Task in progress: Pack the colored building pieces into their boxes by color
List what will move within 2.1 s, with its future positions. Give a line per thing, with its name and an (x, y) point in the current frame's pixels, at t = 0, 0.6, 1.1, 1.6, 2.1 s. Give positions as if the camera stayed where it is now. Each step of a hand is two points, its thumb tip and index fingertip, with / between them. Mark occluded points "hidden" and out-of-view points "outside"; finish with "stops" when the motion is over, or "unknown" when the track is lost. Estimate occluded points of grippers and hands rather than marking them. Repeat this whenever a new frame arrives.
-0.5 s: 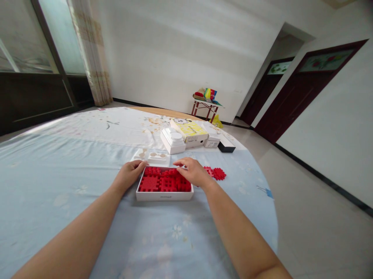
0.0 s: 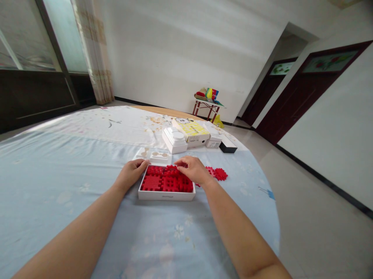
right hand: (179, 168)/(173, 166) (186, 172)/(175, 170) (185, 176)/(170, 168) (202, 175)/(195, 167) (200, 186)/(194, 176)

